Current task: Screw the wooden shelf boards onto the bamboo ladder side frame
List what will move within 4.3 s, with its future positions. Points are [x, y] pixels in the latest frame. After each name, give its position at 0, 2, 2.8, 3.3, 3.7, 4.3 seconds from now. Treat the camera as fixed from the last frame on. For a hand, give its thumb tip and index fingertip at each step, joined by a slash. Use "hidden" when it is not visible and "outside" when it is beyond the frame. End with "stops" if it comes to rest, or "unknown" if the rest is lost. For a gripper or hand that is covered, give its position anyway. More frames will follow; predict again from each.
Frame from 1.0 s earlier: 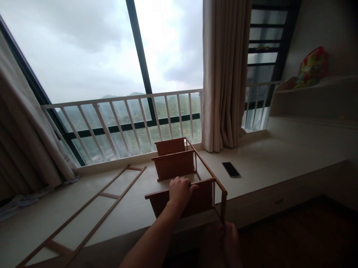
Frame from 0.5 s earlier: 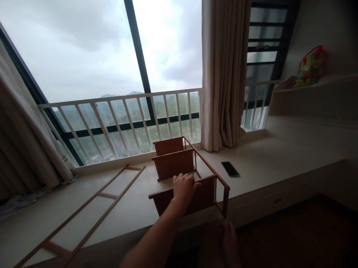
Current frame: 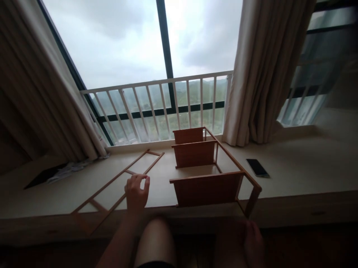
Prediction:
bamboo ladder side frame: [116, 190] [116, 187] [164, 172] [188, 164] [205, 178] [330, 180]
left hand: [148, 178]/[148, 179] [85, 221]/[93, 224] unknown
right hand: [246, 222]/[242, 225] [227, 222]/[229, 221] unknown

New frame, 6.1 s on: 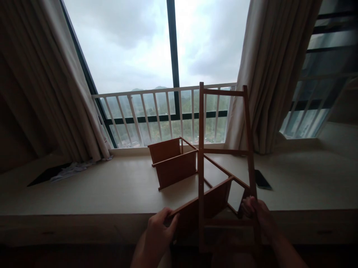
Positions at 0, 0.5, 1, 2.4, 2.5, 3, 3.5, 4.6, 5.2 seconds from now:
partly assembled wooden shelf with three boards: [178, 170] [171, 166] [170, 163] [190, 165] stops
bamboo ladder side frame: [227, 170] [214, 161] [212, 154] [207, 183] [199, 186] [186, 182] [187, 180] [193, 186] [193, 191]
left hand: [178, 215]/[175, 220] [181, 205]/[176, 212] [187, 194]/[188, 198] [159, 191]/[163, 191] [148, 196]/[152, 194] [138, 180]/[134, 178] [145, 166]/[141, 166] [142, 175]/[141, 177] [142, 182]/[141, 186]
right hand: [251, 198]/[253, 212] [233, 177]/[236, 189] [227, 165]/[231, 175] [240, 182]/[255, 188] [226, 183]/[240, 188] [198, 176]/[209, 180] [199, 173]/[206, 175] [214, 175]/[221, 176] [222, 179]/[230, 179]

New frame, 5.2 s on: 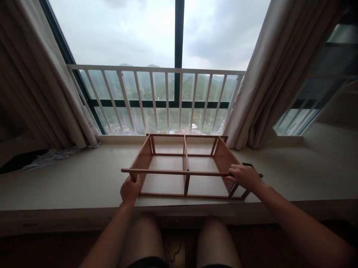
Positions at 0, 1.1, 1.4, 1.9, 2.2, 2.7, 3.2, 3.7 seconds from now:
bamboo ladder side frame: [191, 185] [194, 179] [195, 179] stops
left hand: [139, 176]/[137, 180] [145, 178]/[140, 179] [145, 180]/[139, 177] [143, 196]/[135, 190] outside outside outside outside
right hand: [225, 176]/[232, 176] [226, 168]/[230, 162] [227, 170]/[231, 162] [222, 173]/[227, 162] unknown

